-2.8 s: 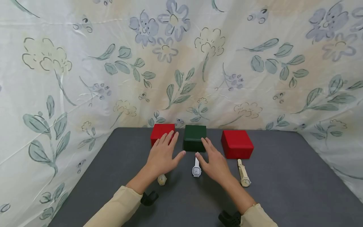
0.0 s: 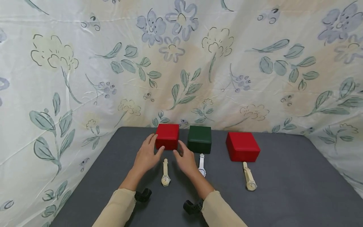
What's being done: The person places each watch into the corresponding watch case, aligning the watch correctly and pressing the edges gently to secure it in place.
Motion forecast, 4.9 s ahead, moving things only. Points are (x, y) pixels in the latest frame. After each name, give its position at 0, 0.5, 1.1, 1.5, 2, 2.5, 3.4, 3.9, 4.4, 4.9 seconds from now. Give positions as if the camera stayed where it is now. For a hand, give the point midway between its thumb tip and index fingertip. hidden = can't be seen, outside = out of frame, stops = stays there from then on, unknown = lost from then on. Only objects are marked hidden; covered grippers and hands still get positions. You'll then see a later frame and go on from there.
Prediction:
left hand: (160, 142) (158, 139) (159, 139) (160, 139) (159, 141) (158, 140) (158, 131) (160, 129) (160, 138) (165, 141)

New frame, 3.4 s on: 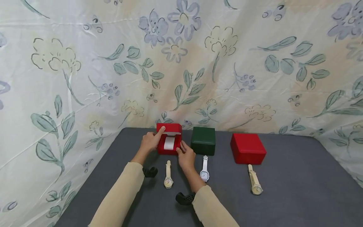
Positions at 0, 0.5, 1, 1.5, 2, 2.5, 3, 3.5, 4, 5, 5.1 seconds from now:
white watch cushion: (169, 143) (169, 143) (169, 143) (169, 143) (169, 144) (169, 144) (169, 142) (167, 141) (163, 145) (156, 157) (155, 158)
left hand: (161, 132) (163, 130) (163, 139) (168, 142) (171, 143) (171, 143) (171, 140) (169, 140) (165, 144) (158, 156) (158, 157)
right hand: (181, 144) (181, 144) (179, 143) (179, 143) (179, 144) (179, 144) (179, 144) (178, 144) (177, 145) (167, 165) (167, 167)

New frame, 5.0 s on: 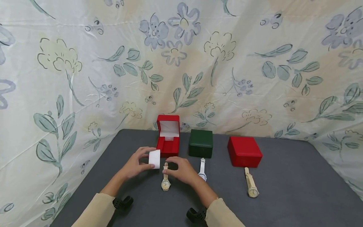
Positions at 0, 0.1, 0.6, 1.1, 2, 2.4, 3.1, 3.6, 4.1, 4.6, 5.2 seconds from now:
cream strap watch: (166, 180) (166, 180) (166, 180) (167, 174) (172, 165) (174, 167) (172, 158) stops
white watch cushion: (154, 159) (154, 160) (155, 163) (157, 164) (164, 163) (167, 165) (167, 163) (165, 158) (165, 159) (168, 158) (170, 157)
left hand: (156, 158) (156, 158) (156, 161) (158, 162) (165, 162) (168, 164) (170, 163) (165, 156) (165, 157) (168, 157) (170, 157)
right hand: (165, 167) (164, 169) (165, 172) (168, 165) (173, 156) stops

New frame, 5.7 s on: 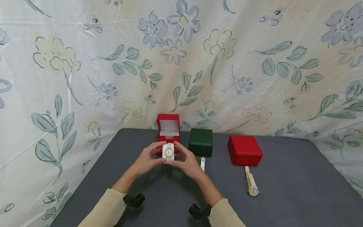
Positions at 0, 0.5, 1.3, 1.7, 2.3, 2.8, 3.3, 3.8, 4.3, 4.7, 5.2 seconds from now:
cream strap watch: (169, 152) (166, 145) stops
white watch cushion: (168, 153) (165, 146) stops
left hand: (167, 152) (165, 144) (166, 140) (166, 140) (167, 140) (167, 142) (168, 142) (167, 141) (157, 123) (159, 120) (160, 121)

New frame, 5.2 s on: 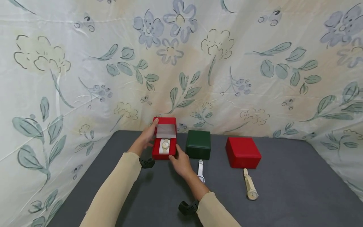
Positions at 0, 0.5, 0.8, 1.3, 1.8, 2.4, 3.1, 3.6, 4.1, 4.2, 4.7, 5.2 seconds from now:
red watch box: (166, 139) (164, 140) (164, 141) (164, 143) (164, 144) stops
left hand: (157, 123) (157, 126) (157, 128) (157, 131) (156, 135) (157, 142) (157, 141) (156, 135) (167, 131) (171, 132) (189, 134) (195, 138)
right hand: (174, 150) (173, 147) (173, 144) (176, 139) (177, 139) (175, 142) (175, 143) (179, 138) (192, 134) (195, 134) (204, 137) (209, 141)

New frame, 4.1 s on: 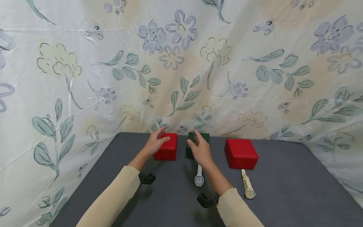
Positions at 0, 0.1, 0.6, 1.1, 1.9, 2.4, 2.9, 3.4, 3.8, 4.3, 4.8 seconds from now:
left hand: (168, 132) (172, 132) (189, 135) (194, 139) (194, 146) (194, 143) (193, 136) (192, 129) (192, 128) (195, 139) (200, 149)
right hand: (192, 134) (194, 135) (203, 138) (208, 142) (209, 149) stops

